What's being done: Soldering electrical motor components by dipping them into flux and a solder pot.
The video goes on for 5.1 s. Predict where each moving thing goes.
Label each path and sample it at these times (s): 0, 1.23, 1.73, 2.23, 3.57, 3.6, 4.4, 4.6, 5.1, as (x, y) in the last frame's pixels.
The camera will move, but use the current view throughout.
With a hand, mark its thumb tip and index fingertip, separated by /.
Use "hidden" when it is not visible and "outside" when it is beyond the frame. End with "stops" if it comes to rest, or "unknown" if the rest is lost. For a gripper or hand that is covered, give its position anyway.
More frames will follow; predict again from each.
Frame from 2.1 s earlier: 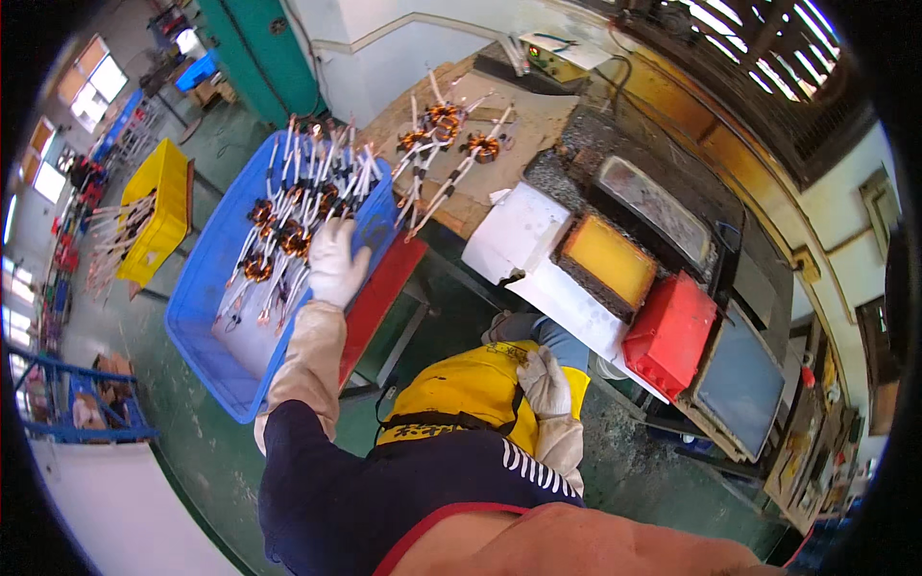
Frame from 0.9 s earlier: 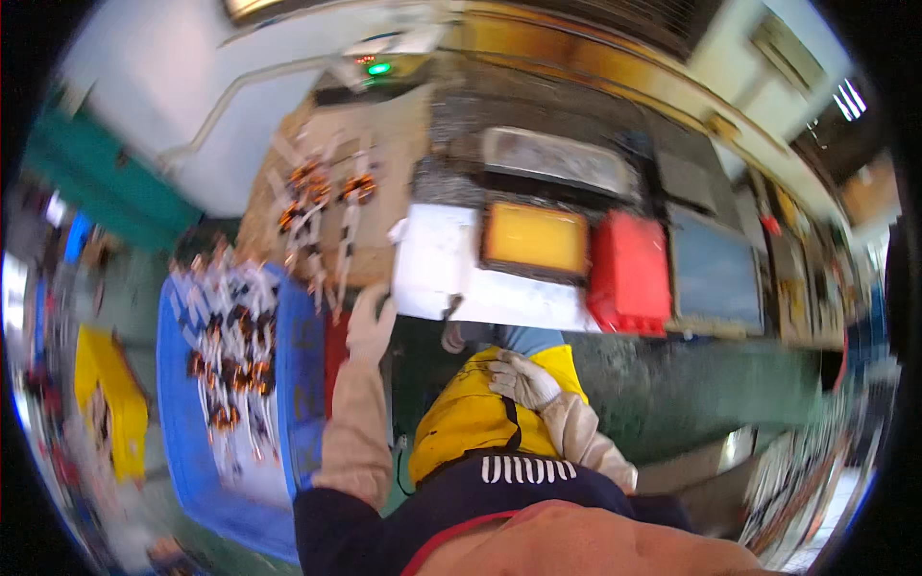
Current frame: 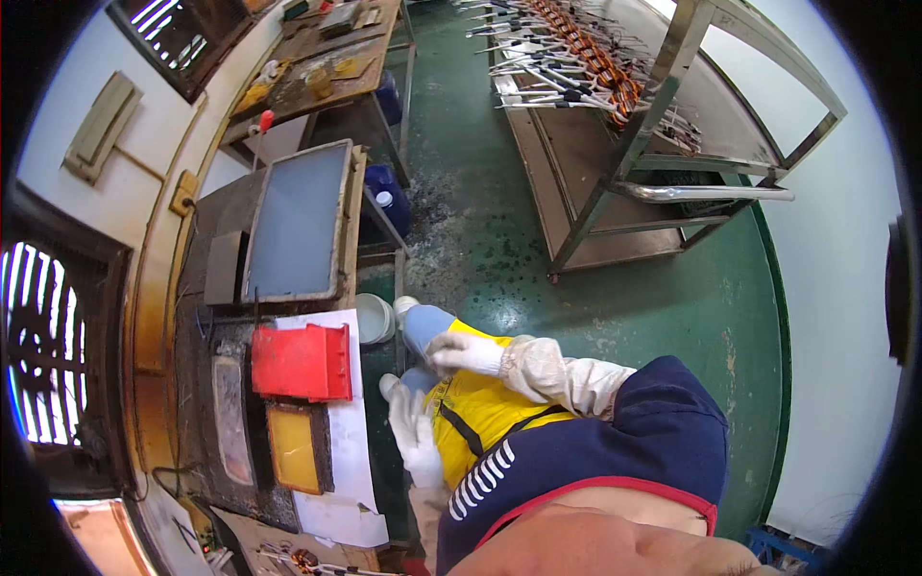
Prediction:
stainless steel shelf cart: (655, 130) (655, 130) (646, 124) (651, 158) (607, 44) (608, 46) (592, 57) (584, 43) (574, 29)
left hand: (422, 419)/(401, 394) (504, 82)/(526, 73) (397, 109)/(410, 109) (420, 126)/(431, 128) outside outside outside outside outside
right hand: (434, 363)/(425, 357) outside outside (743, 53)/(768, 61) outside outside (627, 16)/(642, 11) (615, 7)/outside outside

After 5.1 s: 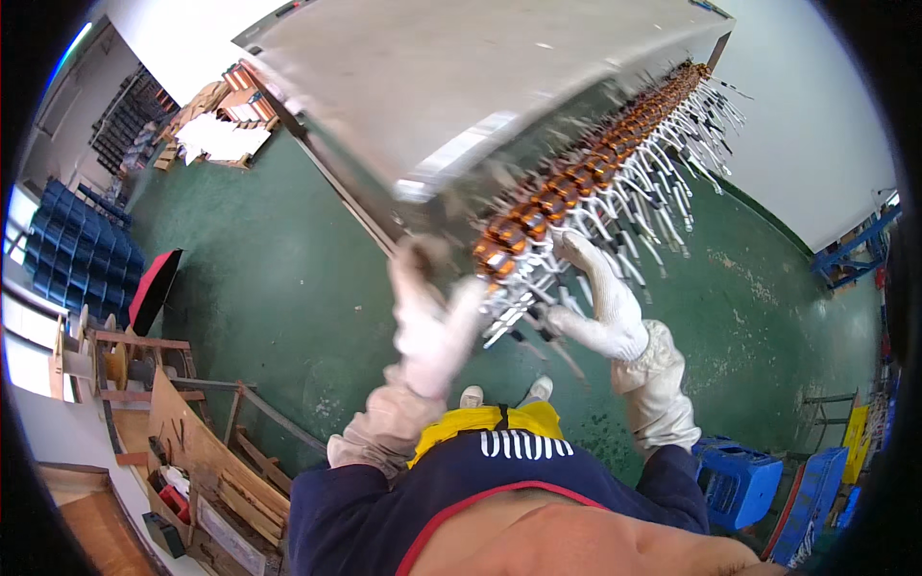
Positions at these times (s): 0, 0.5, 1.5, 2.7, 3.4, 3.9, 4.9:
stainless steel shelf cart: (490, 130) (554, 186) (532, 151) (689, 179) (689, 179) (689, 179) outside
left hand: (478, 283)/(427, 236) (364, 228)/(343, 200) (313, 265)/(314, 243) (389, 181)/(398, 178) (363, 90)/(366, 92) (393, 36)/(396, 37) outside
right hand: (557, 318)/(571, 239) (667, 352)/(687, 345) (678, 341)/(706, 353) (510, 156)/(508, 142) (421, 37)/(424, 34) (446, 9)/outside (456, 12)/(458, 16)

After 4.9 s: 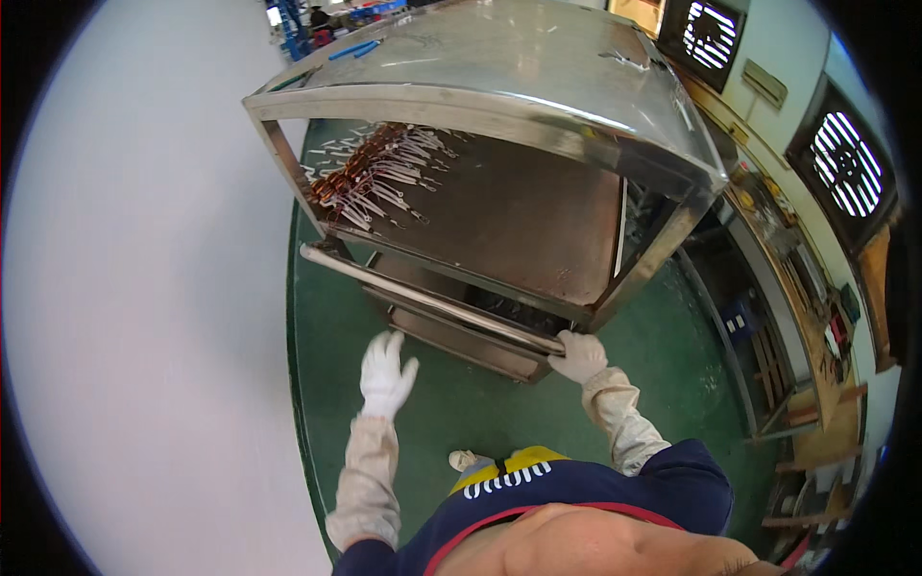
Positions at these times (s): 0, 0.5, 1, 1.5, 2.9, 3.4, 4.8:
stainless steel shelf cart: (497, 180) (454, 162) (439, 132) (536, 149) (536, 149) (536, 149) (481, 118)
left hand: (414, 366)/(400, 337) (371, 283)/(367, 256) (296, 319)/(298, 298) (192, 298)/(195, 298) (274, 117)/(276, 118) (280, 121)/(280, 125) (363, 67)/(365, 71)
right hand: (553, 359)/(563, 341) (513, 306)/(521, 290) (493, 290)/(511, 268) (251, 279)/(259, 277) (312, 91)/(317, 92) (389, 23)/(396, 24) (411, 26)/(410, 32)

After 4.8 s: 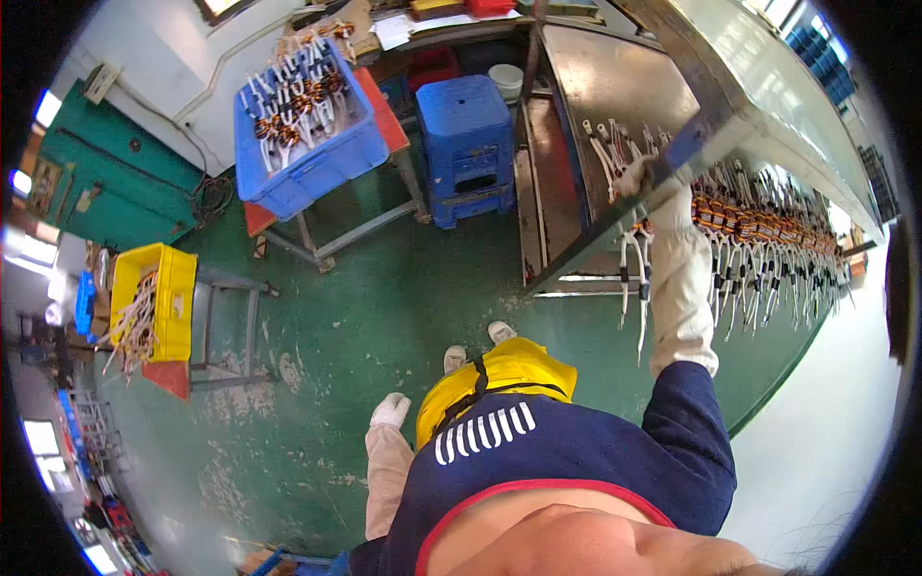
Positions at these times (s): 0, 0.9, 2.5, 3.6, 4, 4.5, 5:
stainless steel shelf cart: (677, 151) (672, 191) (682, 225) (696, 251) (690, 256) (680, 229) (677, 242)
left hand: (409, 399)/(404, 395) (574, 226)/(558, 213) (566, 150)/(571, 128) (604, 146)/(607, 157) (641, 130)/(647, 139) (684, 139)/(688, 137) (718, 135)/(719, 143)
right hand: (656, 169)/(640, 184) (704, 305)/(727, 320) (634, 303)/(638, 299) (581, 322)/(576, 332) (507, 265)/(512, 259) (533, 241)/(539, 251) (620, 187)/(616, 199)

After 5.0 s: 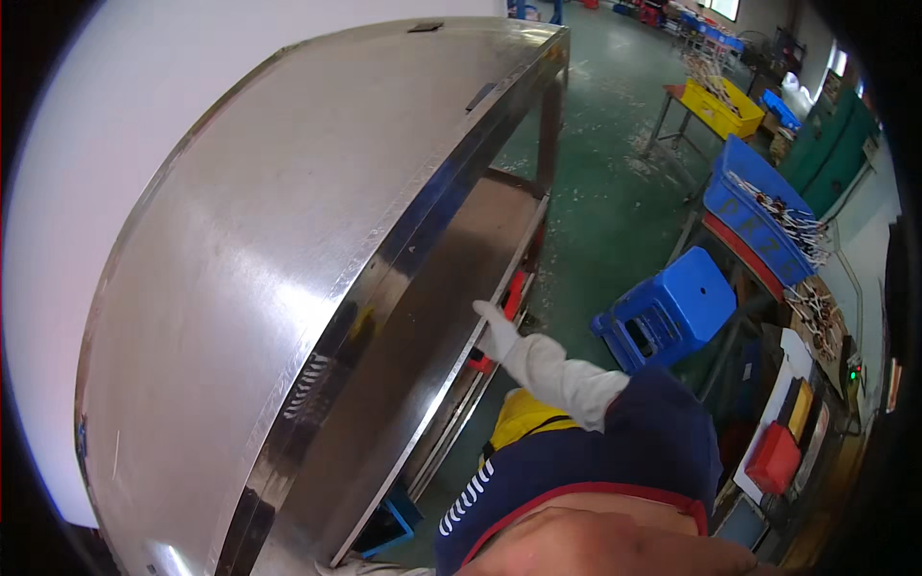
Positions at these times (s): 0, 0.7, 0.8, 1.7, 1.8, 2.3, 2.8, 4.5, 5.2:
stainless steel shelf cart: (360, 317) (309, 426) (306, 423) (345, 481) (356, 496) (713, 258) stops
blue plastic stool: (667, 312) hidden hidden hidden hidden hidden (737, 364) (832, 323) (832, 323)
left hand: (318, 567)/(313, 557) (342, 565)/(336, 552) (356, 545)/(353, 541) (420, 559)/(423, 554) (426, 562)/(429, 557) (563, 505)/(554, 502) (708, 334)/(704, 324) (645, 317)/(650, 327) (640, 378)/(637, 386)
right hand: (478, 305)/(474, 299) (496, 235)/(481, 242) (493, 209)/(480, 220) (499, 300)/(490, 300) (515, 366)/(501, 364) (575, 473)/(559, 474) (625, 522)/(621, 529) (757, 457)/(765, 450) (750, 455)/(755, 451)

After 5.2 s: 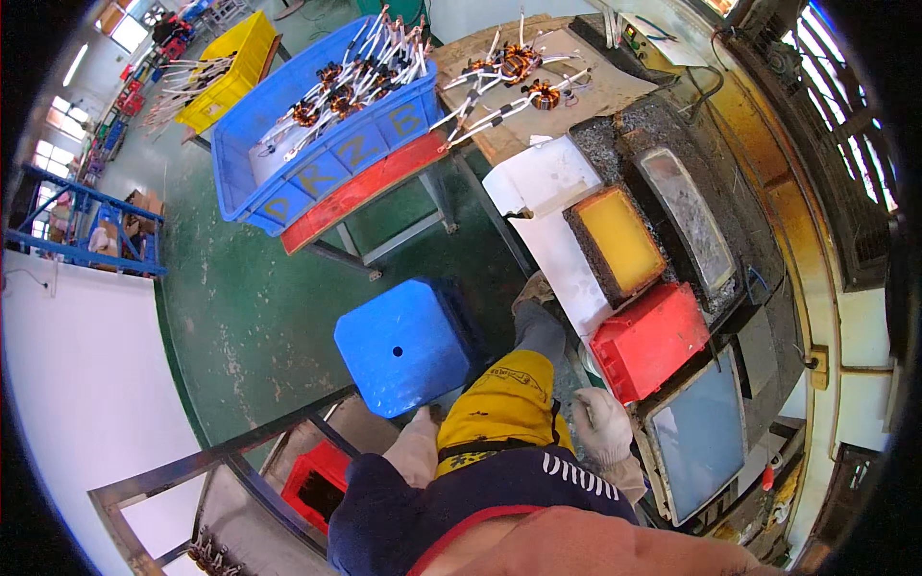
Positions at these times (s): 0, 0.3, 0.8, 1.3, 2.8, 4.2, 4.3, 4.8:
blue plastic stool: (408, 346) (412, 335) (368, 271) (343, 231) hidden hidden hidden hidden
copper coil with white leads: (514, 65) (514, 65) (514, 65) (514, 65) (519, 62) (664, 351) (669, 362) (667, 354)
left hand: (431, 397)/(442, 395) (427, 408)/(429, 410) (400, 250)/(407, 247) (370, 143)/(363, 121) (524, 87)/(514, 61) (648, 358)/(672, 332) (655, 370)/(677, 345) (608, 369)/(640, 355)
right hand: (579, 408)/(582, 396) (605, 385)/(609, 373) (605, 333)/(615, 319) (516, 273)/(520, 263) (495, 295)/(505, 287) (485, 347)/(498, 345) (489, 363)/(501, 361) (672, 368)/(696, 368)

